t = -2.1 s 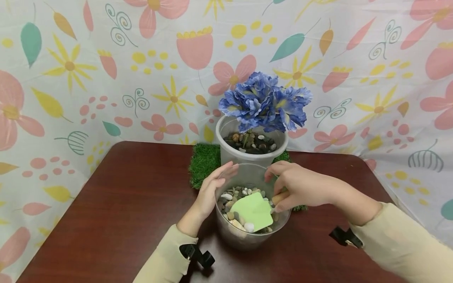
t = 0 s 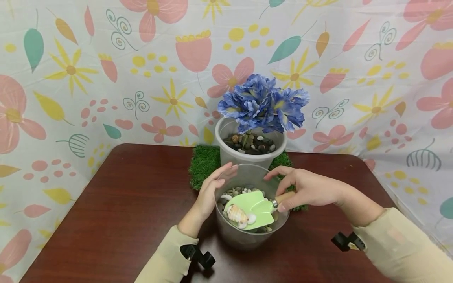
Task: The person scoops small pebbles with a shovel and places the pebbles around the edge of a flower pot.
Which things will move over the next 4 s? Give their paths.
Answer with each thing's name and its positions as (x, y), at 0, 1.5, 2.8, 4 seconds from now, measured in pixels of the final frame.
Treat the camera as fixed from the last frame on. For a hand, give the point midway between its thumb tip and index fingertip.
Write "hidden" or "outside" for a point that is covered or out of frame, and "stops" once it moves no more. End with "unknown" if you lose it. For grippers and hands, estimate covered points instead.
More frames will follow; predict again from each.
small green shovel with wooden handle: (260, 208) (266, 197) (269, 185) (268, 167)
scoop of white and tan pebbles: (239, 215) (243, 201) (246, 185) (246, 164)
right hand: (286, 207) (291, 199) (295, 191) (291, 173)

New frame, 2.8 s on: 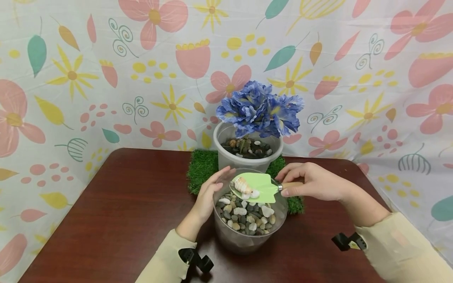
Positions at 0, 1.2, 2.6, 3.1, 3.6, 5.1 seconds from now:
small green shovel with wooden handle: (266, 188) (265, 170) (266, 148) stops
scoop of white and tan pebbles: (244, 188) (243, 167) (248, 143) (248, 144) (247, 144) (249, 150)
right hand: (291, 193) (287, 176) (286, 158) (284, 159) (287, 161) (292, 158)

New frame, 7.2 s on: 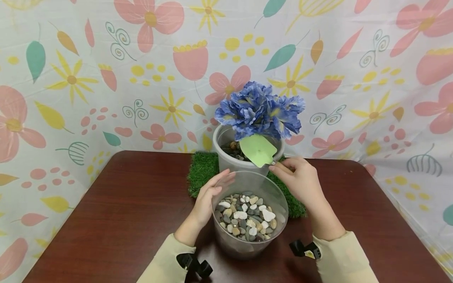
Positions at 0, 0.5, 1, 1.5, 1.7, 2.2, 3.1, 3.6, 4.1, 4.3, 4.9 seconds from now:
small green shovel with wooden handle: (263, 154) (265, 164) (264, 171) (262, 181) (262, 184) (259, 191) (250, 197) (245, 204) (247, 211) (248, 213) (251, 216)
right hand: (283, 173) (285, 179) (287, 183) (289, 190) (288, 192) (280, 195) (270, 202) (265, 207) (268, 213) (269, 213) (272, 216)

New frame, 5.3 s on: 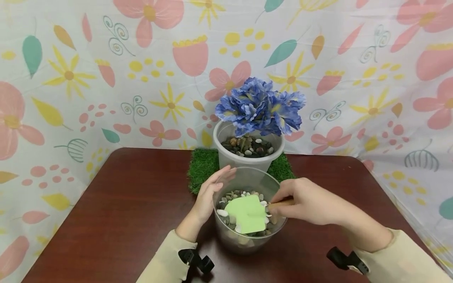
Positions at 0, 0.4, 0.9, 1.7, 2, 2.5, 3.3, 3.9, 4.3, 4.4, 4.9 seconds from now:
small green shovel with wooden handle: (255, 213) (256, 216) (254, 219) (258, 214) (256, 213) (256, 211) (257, 207) (258, 197) (260, 188) (261, 187) (263, 178)
scoop of gray and brown pebbles: hidden (231, 223) (229, 224) (230, 216) (228, 213) (228, 211) (228, 205) (232, 191) (235, 182) (236, 179) (239, 169)
right hand: (276, 213) (281, 214) (278, 217) (284, 208) (283, 206) (283, 205) (285, 203) (288, 195) (290, 188) (290, 187) (292, 180)

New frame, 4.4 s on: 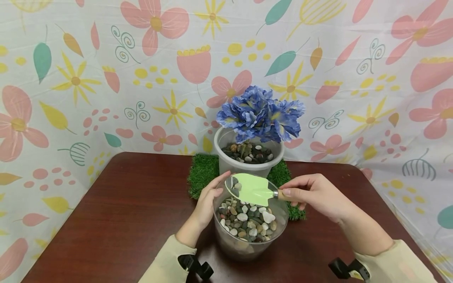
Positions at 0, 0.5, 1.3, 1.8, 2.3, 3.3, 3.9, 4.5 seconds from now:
small green shovel with wooden handle: (260, 192) (263, 183) (269, 171) (274, 165) (277, 161) (284, 154) (285, 153) (287, 150)
scoop of gray and brown pebbles: (236, 184) (239, 174) (248, 162) (254, 157) (258, 153) (263, 146) (262, 145) hidden
right hand: (290, 192) (291, 185) (297, 176) (300, 171) (303, 166) (307, 160) (308, 158) (311, 155)

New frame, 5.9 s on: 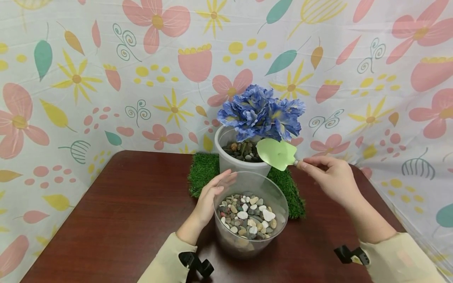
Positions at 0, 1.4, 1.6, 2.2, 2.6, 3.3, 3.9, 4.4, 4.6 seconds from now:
small green shovel with wooden handle: (282, 156) (268, 178) (266, 182) (263, 192) (264, 198) (260, 204) (254, 207) (250, 210) (253, 211)
right hand: (307, 164) (295, 182) (293, 186) (286, 193) (284, 199) (278, 202) (272, 205) (268, 207) (272, 208)

